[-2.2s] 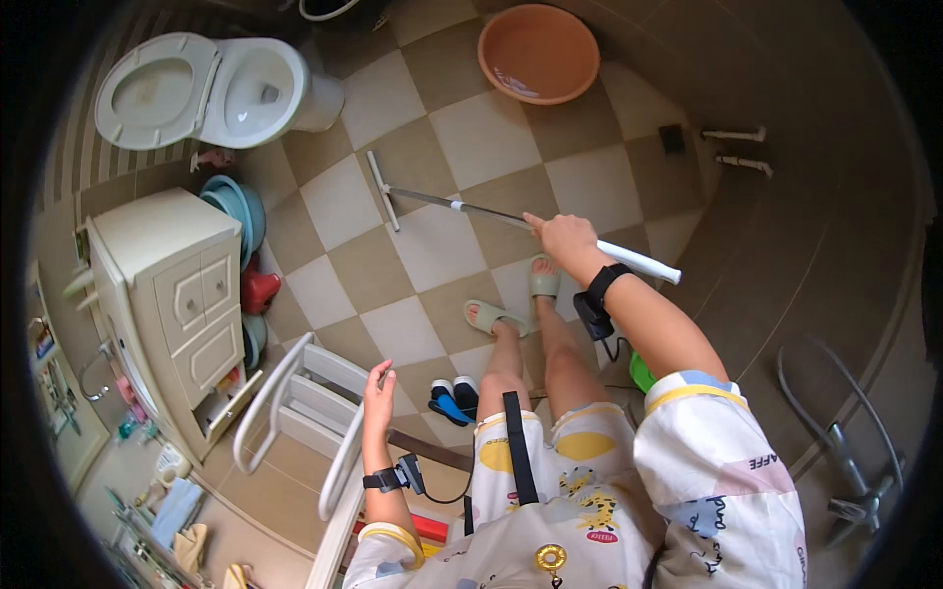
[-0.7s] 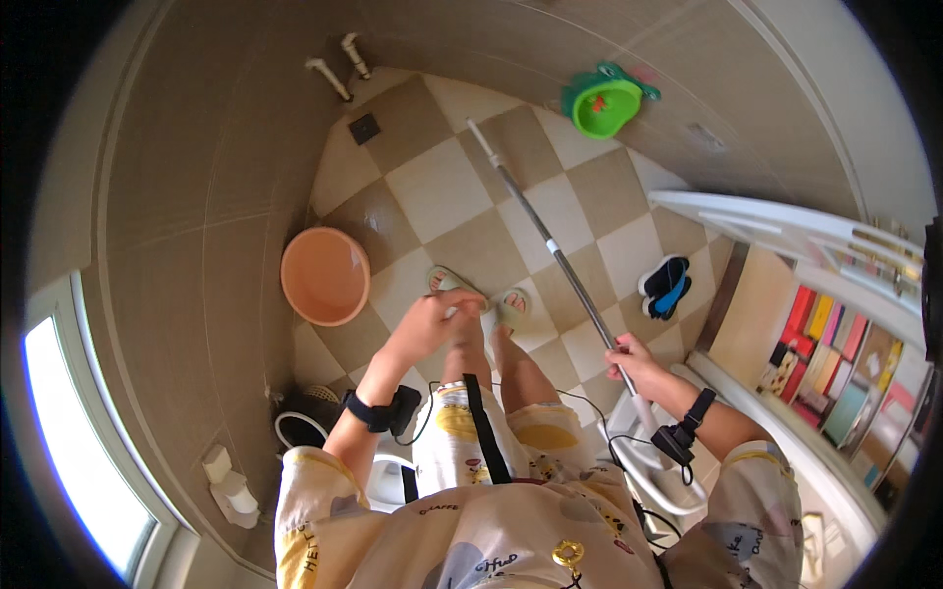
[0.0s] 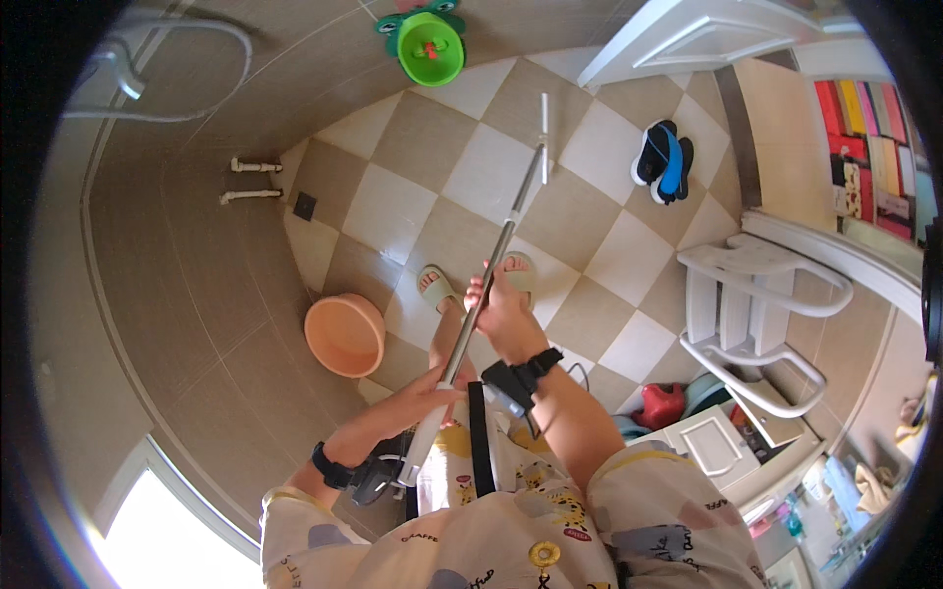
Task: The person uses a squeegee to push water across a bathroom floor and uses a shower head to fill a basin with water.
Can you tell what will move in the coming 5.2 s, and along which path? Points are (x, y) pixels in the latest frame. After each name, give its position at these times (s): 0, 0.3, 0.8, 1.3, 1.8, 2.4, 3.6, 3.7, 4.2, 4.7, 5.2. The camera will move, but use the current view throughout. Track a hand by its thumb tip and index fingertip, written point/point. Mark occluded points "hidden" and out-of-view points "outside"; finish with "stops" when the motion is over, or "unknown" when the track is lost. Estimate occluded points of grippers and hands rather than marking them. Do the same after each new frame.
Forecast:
long-handled floor squeegee: (504, 236) (552, 309) (518, 290) (379, 271) (480, 207) (406, 200) (442, 279) (453, 281) (297, 300) (482, 270) (310, 283)
left hand: (459, 394)/(471, 382) (469, 403)/(475, 401) (440, 364)/(444, 371) (313, 397)/(325, 396) (406, 301)/(412, 310) (342, 319)/(346, 324) (367, 379)/(388, 370) (381, 374)/(399, 367) (256, 420)/(271, 407) (410, 361)/(427, 350) (275, 411)/(285, 396)
right hand: (493, 259)/(485, 271) (542, 323)/(529, 325) (513, 302)/(504, 307) (383, 291)/(373, 297) (488, 225)/(478, 233) (424, 219)/(409, 233) (458, 296)/(447, 302) (467, 300)/(457, 306) (300, 323)/(295, 335) (492, 281)/(481, 291) (314, 313)/(308, 325)

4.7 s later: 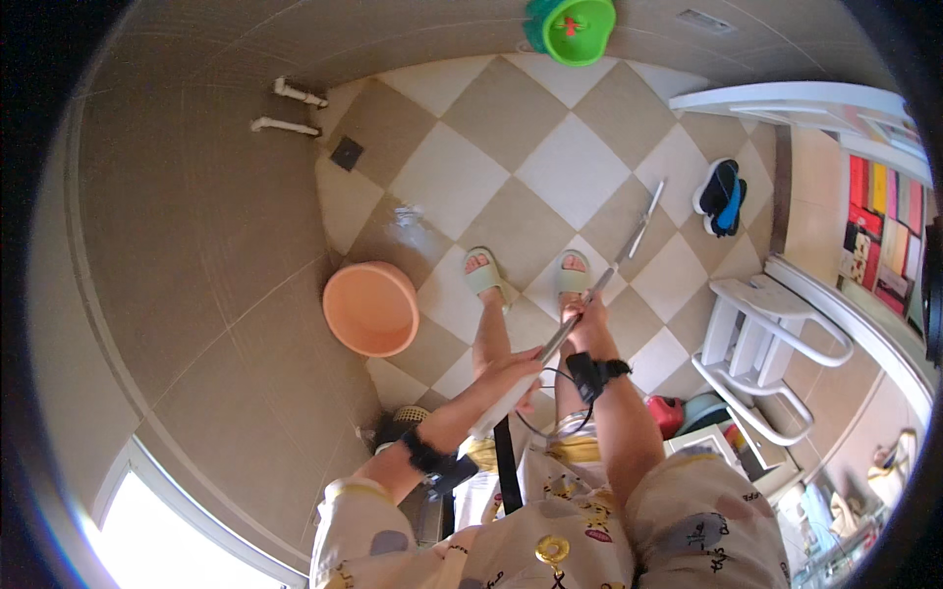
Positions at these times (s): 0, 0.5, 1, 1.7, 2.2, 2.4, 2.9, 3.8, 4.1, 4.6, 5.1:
long-handled floor squeegee: (606, 277) (394, 248) (616, 198) (462, 239) (570, 289) (432, 252) (618, 289) (611, 256) (561, 229) (545, 205) (451, 200)
left hand: (534, 366)/(539, 353) (344, 417)/(349, 394) (540, 299)/(542, 281) (380, 425)/(385, 395) (481, 388)/(485, 372) (365, 414)/(368, 389) (534, 389)/(537, 369) (534, 370)/(540, 350) (465, 350)/(479, 332) (464, 349)/(472, 326) (378, 356)/(394, 344)
right hand: (594, 285)/(582, 294) (381, 284)/(369, 298) (597, 209)/(580, 216) (446, 288)/(432, 296) (549, 302)/(540, 310) (448, 286)/(437, 292) (598, 300)/(581, 306) (593, 273)/(575, 282) (537, 246)/(524, 249) (535, 227)/(518, 238) (433, 234)/(428, 237)

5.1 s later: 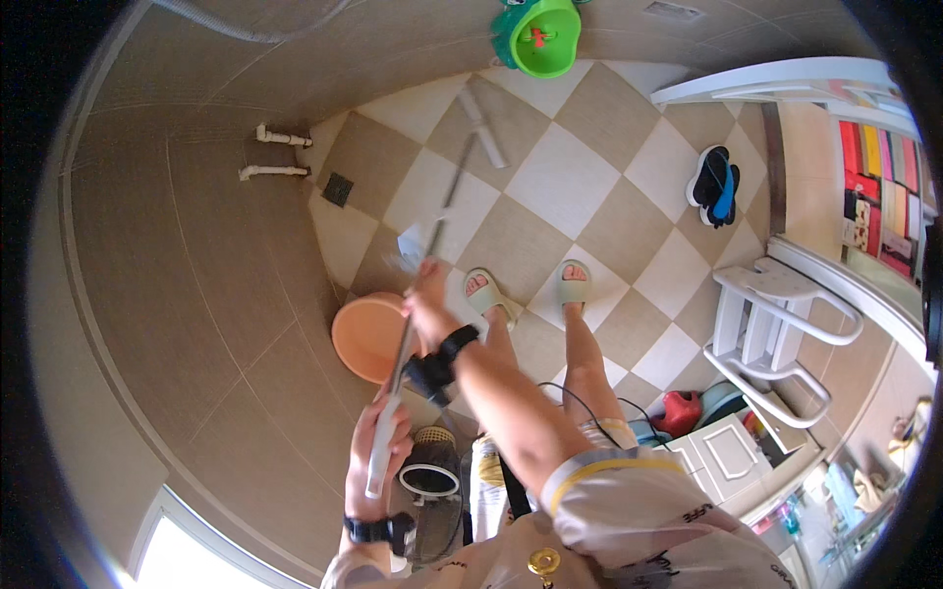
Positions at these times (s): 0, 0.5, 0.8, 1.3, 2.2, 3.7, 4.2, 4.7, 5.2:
long-handled floor squeegee: (436, 234) (617, 305) (577, 291) (530, 302) (681, 394) (378, 249) (457, 224) (596, 161) (408, 214)
left hand: (383, 396)/(397, 382) (514, 395)/(521, 379) (459, 399)/(469, 381) (433, 464)/(433, 435) (670, 413)/(661, 405) (324, 416)/(334, 393) (381, 403)/(392, 375) (516, 277)/(524, 262) (353, 396)/(361, 370)
right hand: (424, 267)/(421, 271) (586, 321)/(571, 330) (539, 312)/(524, 320) (497, 332)/(480, 336) (665, 393)/(659, 392) (362, 279)/(356, 290) (450, 261)/(438, 273) (578, 181)/(565, 194) (391, 251)/(383, 264)

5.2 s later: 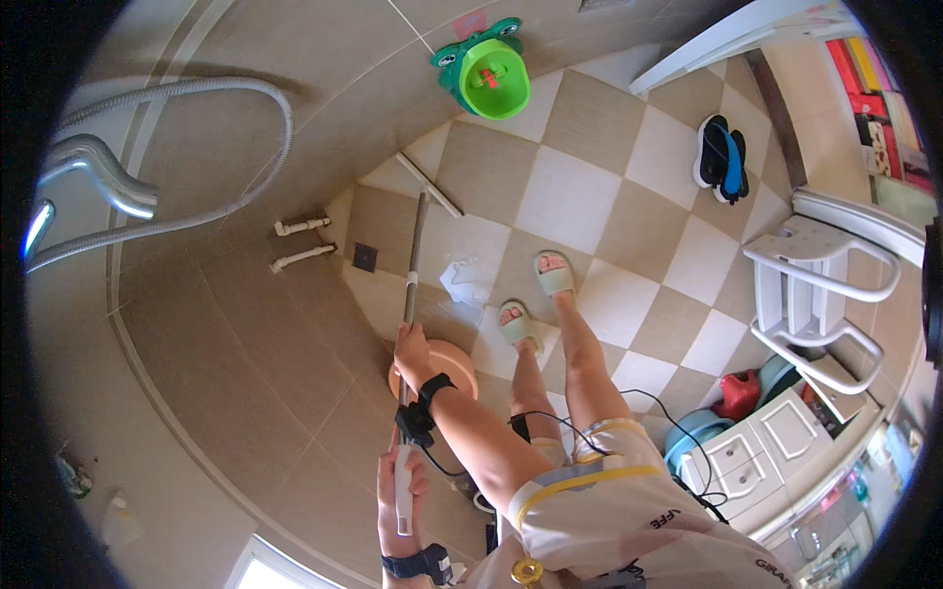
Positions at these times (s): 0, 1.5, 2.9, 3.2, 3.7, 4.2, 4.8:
long-handled floor squeegee: (411, 290) (679, 377) (503, 314) (444, 333) (666, 388) (506, 325) (384, 377)
left hand: (393, 452)/(398, 429) (627, 419)/(630, 409) (434, 444)/(444, 425) (405, 484)/(405, 459) (609, 435)/(612, 421) (466, 471)/(471, 446) (435, 492)/(431, 465)
right hand: (408, 322)/(405, 333) (657, 370)/(646, 374) (497, 337)/(488, 340) (442, 370)/(436, 362) (648, 388)/(635, 395) (504, 344)/(492, 354) (416, 434)/(416, 413)

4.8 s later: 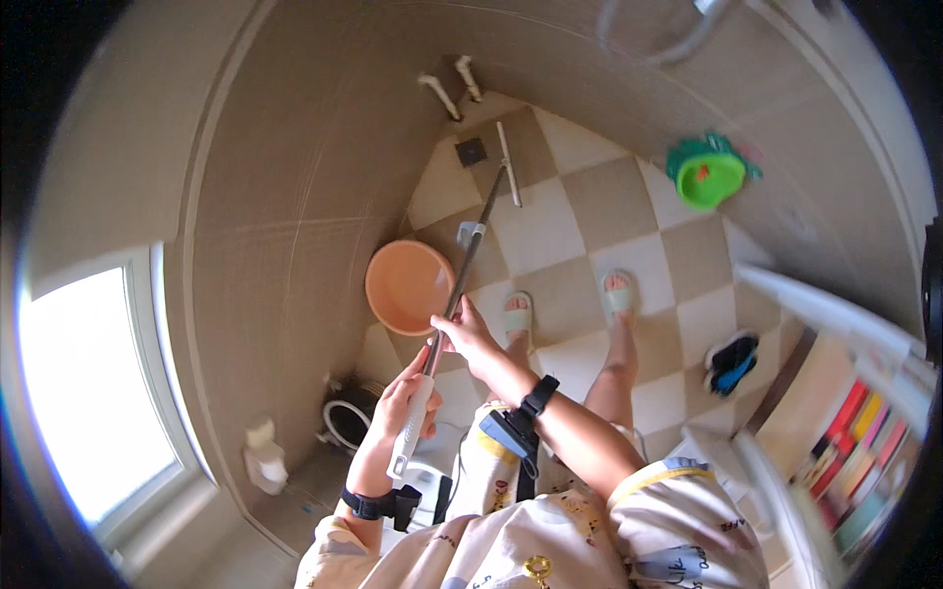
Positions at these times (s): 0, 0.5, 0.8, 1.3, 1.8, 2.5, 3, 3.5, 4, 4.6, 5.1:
long-handled floor squeegee: (473, 247) (523, 223) (528, 292) (549, 350) (513, 221) (511, 275) (576, 452) (554, 345) (495, 208) (506, 404) (511, 276)
left hand: (417, 376)/(427, 350) (513, 473)/(500, 454) (554, 492)/(548, 476) (619, 513)/(614, 500) (634, 512)/(629, 502) (664, 488)/(656, 479) (689, 485)/(680, 479) (671, 503)/(662, 495) (666, 497)/(647, 493) (676, 492)/(656, 487) (675, 492)/(659, 486)
right hand: (435, 313)/(446, 298) (549, 264)/(542, 237) (561, 280)/(553, 270) (625, 350)/(601, 307) (552, 138)/(527, 147) (499, 193)/(479, 200) (584, 406)/(574, 415) (557, 278)/(544, 292) (482, 130)/(473, 121) (513, 339)/(500, 354) (533, 194)/(514, 217)

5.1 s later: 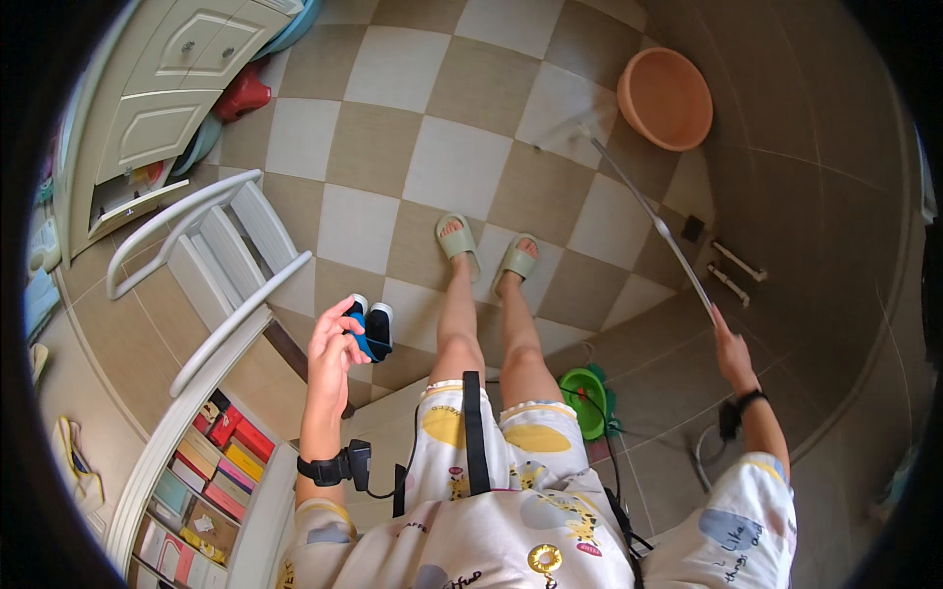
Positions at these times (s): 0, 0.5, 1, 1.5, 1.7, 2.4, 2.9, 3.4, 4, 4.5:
long-handled floor squeegee: (667, 237) (710, 300) (436, 197) (449, 195) (612, 244) (701, 286) (434, 102) (630, 235) (690, 328) (559, 402)
left hand: (350, 336)/(352, 299) (357, 326)/(361, 289) (356, 336)/(360, 301) (342, 346)/(343, 312) (352, 338)/(355, 304) (359, 327)/(365, 294) (342, 327)/(345, 293) (368, 309)/(374, 273) (394, 190)/(412, 161) (513, 174)/(534, 167)
right hand: (721, 332)/(718, 304) (761, 390)/(760, 363) (548, 266)/(522, 234) (551, 263)/(521, 231) (695, 335)/(682, 310) (739, 359)/(733, 338) (510, 166)/(486, 140) (670, 344)/(670, 318) (667, 438)/(682, 431) (523, 493)/(528, 494)

